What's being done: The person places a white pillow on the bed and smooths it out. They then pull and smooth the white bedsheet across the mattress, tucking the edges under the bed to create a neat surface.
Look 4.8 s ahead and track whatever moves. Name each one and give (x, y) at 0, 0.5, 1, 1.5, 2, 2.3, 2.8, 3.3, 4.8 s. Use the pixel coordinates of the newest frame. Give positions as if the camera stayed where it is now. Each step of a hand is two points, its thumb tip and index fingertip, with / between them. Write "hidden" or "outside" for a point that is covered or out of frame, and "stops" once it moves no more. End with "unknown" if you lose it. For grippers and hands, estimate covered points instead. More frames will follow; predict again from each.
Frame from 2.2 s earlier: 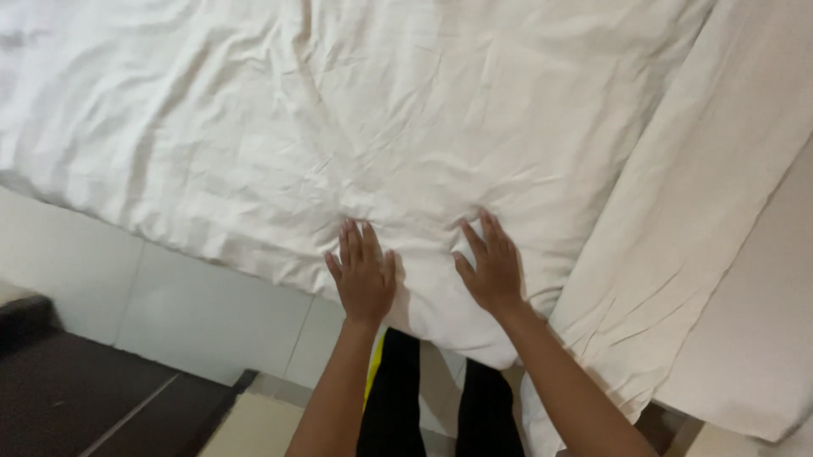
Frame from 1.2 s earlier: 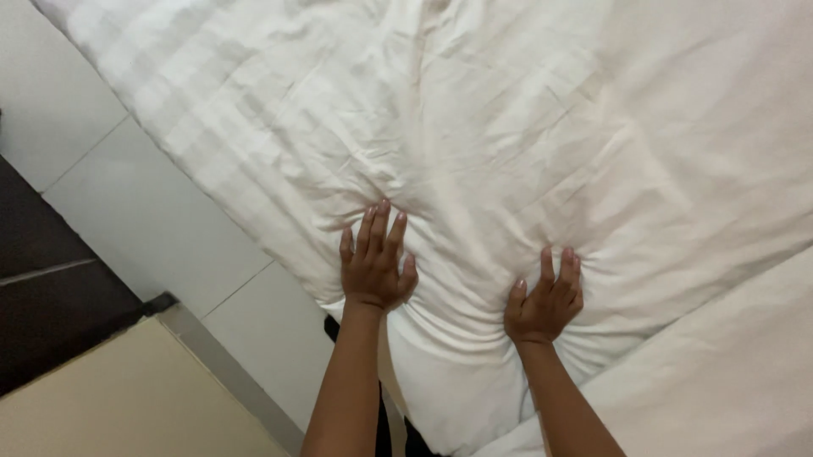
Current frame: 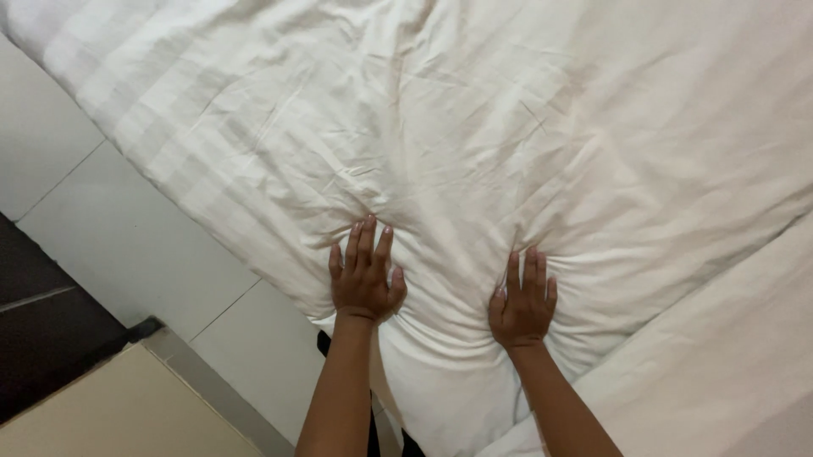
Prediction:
white striped duvet: (457, 171) (457, 166) (441, 172) (439, 164) (396, 135) (380, 122) (360, 127) (376, 128) (251, 138)
left hand: (397, 264)/(386, 225) (397, 272)/(387, 233) (404, 298)/(392, 261) (406, 305)/(394, 269) (338, 203)/(306, 155) (281, 167)/(250, 118) (288, 180)/(257, 131) (299, 197)/(271, 155) (163, 246)/(113, 223)
right hand: (502, 288)/(517, 252) (475, 284)/(477, 239) (433, 226)/(438, 173) (436, 220)/(438, 176) (431, 228)/(430, 186) (433, 226)/(430, 186) (434, 235)/(433, 195) (438, 235)/(437, 193) (223, 257)/(196, 222)

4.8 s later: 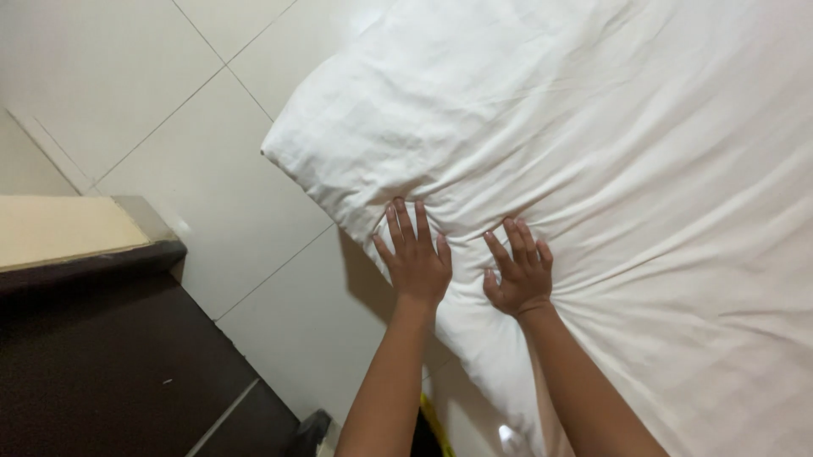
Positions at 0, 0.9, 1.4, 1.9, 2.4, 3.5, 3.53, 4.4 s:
white striped duvet: (603, 190) (599, 178) (598, 174) (592, 178) (589, 179) (571, 166) (569, 166) (583, 156)

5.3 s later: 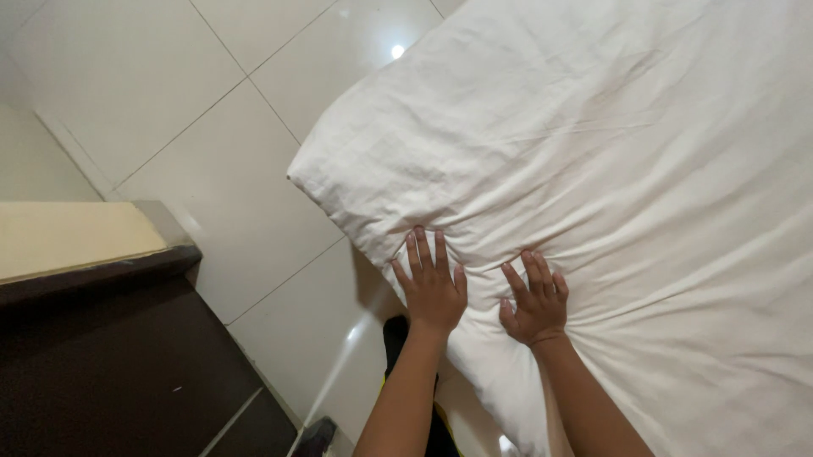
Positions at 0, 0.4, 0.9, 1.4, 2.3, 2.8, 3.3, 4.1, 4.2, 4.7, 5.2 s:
white striped duvet: (616, 203) (615, 215) (591, 204) (563, 173) (535, 187) (560, 228) (577, 209) (496, 181) (499, 181) (490, 183) (481, 174)
left hand: (460, 267)/(437, 233) (460, 271)/(438, 235) (457, 273)/(433, 238) (430, 262)/(392, 240) (355, 226)/(342, 217) (383, 196)/(380, 151) (387, 186)/(383, 145) (364, 148)/(371, 113) stops
right hand: (506, 297)/(507, 262) (504, 300)/(506, 266) (501, 296)/(501, 262) (476, 267)/(480, 239) (443, 210)/(459, 179) (439, 250)/(452, 218) (445, 241)/(457, 210) (415, 207)/(445, 190) stops

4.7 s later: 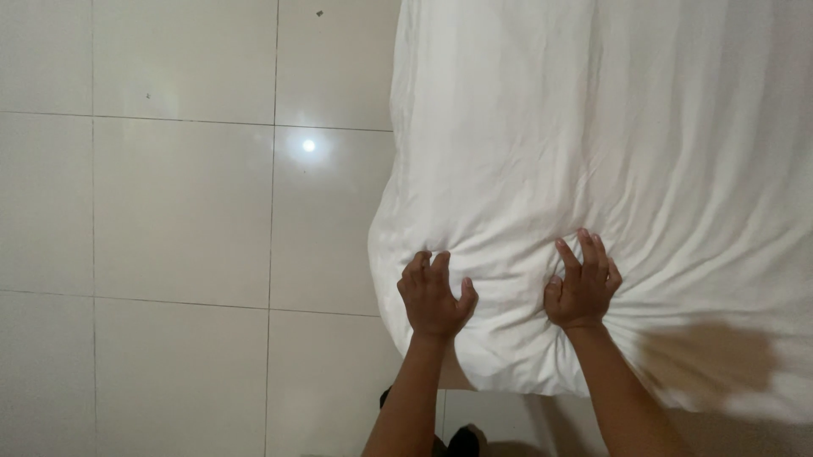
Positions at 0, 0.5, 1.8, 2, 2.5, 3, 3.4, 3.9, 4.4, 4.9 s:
white striped duvet: (603, 203) (585, 203) (600, 213) (612, 207) (630, 213) (640, 203) (641, 198) (659, 208) (646, 187) (665, 148)
left hand: (466, 282)/(443, 254) (463, 283)/(442, 256) (453, 273)/(443, 258) (447, 266)/(444, 263) (447, 342)/(431, 314) (444, 328)/(441, 296) (447, 343)/(456, 311) (501, 331)/(470, 276) (511, 273)/(484, 234) (520, 285)/(492, 252)
right hand: (557, 277)/(562, 240) (552, 276)/(557, 241) (548, 272)/(553, 248) (546, 265)/(551, 257) (539, 316)/(541, 296) (483, 357)/(497, 307) (505, 359)/(501, 352) (543, 306)/(552, 274) (600, 246)/(611, 204) (607, 257)/(616, 217)

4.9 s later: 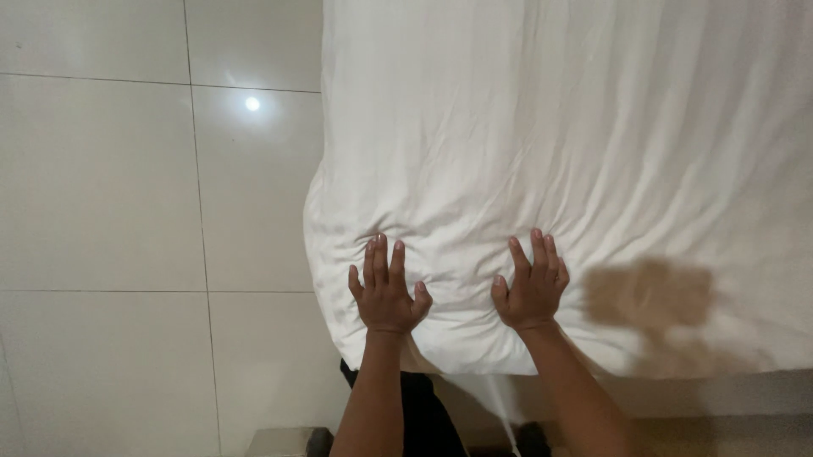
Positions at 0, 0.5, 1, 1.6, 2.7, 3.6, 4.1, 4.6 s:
white striped duvet: (565, 184) (576, 216) (589, 293) (535, 280) (564, 272) (543, 269) (540, 278) (535, 282)
left hand: (417, 278)/(397, 240) (424, 287)/(408, 247) (439, 308)/(423, 267) (496, 401)/(510, 354) (432, 354)/(441, 329) (406, 303)/(408, 267) (425, 271)/(425, 232) (420, 297)/(417, 262)
right hand: (500, 272)/(515, 238) (514, 287)/(523, 260) (540, 331)/(551, 307) (543, 413)/(566, 387) (544, 401)/(575, 379) (452, 299)/(471, 264) (498, 294)/(527, 271) (493, 321)/(518, 300)

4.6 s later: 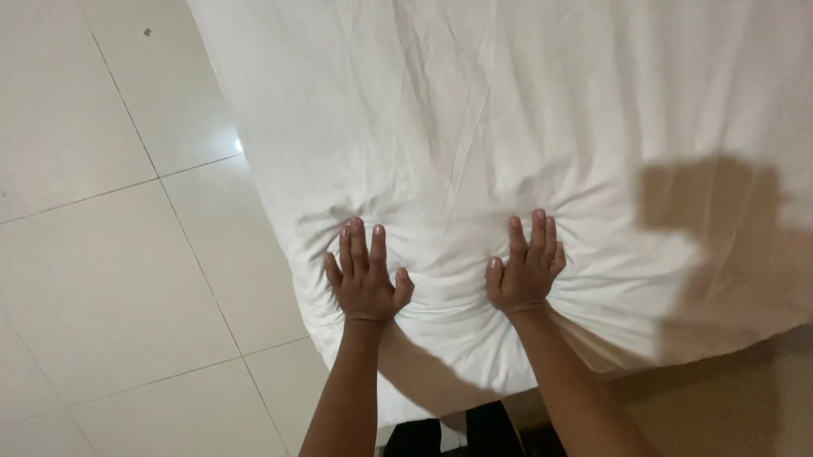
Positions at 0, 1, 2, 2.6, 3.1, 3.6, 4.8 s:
white striped duvet: (527, 184) (540, 170) (486, 190) (476, 205) (483, 234) (479, 200) (458, 39)
left hand: (400, 264)/(375, 224) (406, 262)/(382, 222) (374, 312)/(355, 271) (378, 316)/(363, 309) (373, 323)/(369, 328) (362, 320)/(359, 313) (363, 123)/(348, 81)
right hand: (499, 254)/(518, 216) (504, 255)/(521, 219) (409, 313)/(430, 277) (395, 355)/(408, 329) (418, 351)/(414, 351) (402, 346)/(402, 333) (406, 162)/(420, 124)

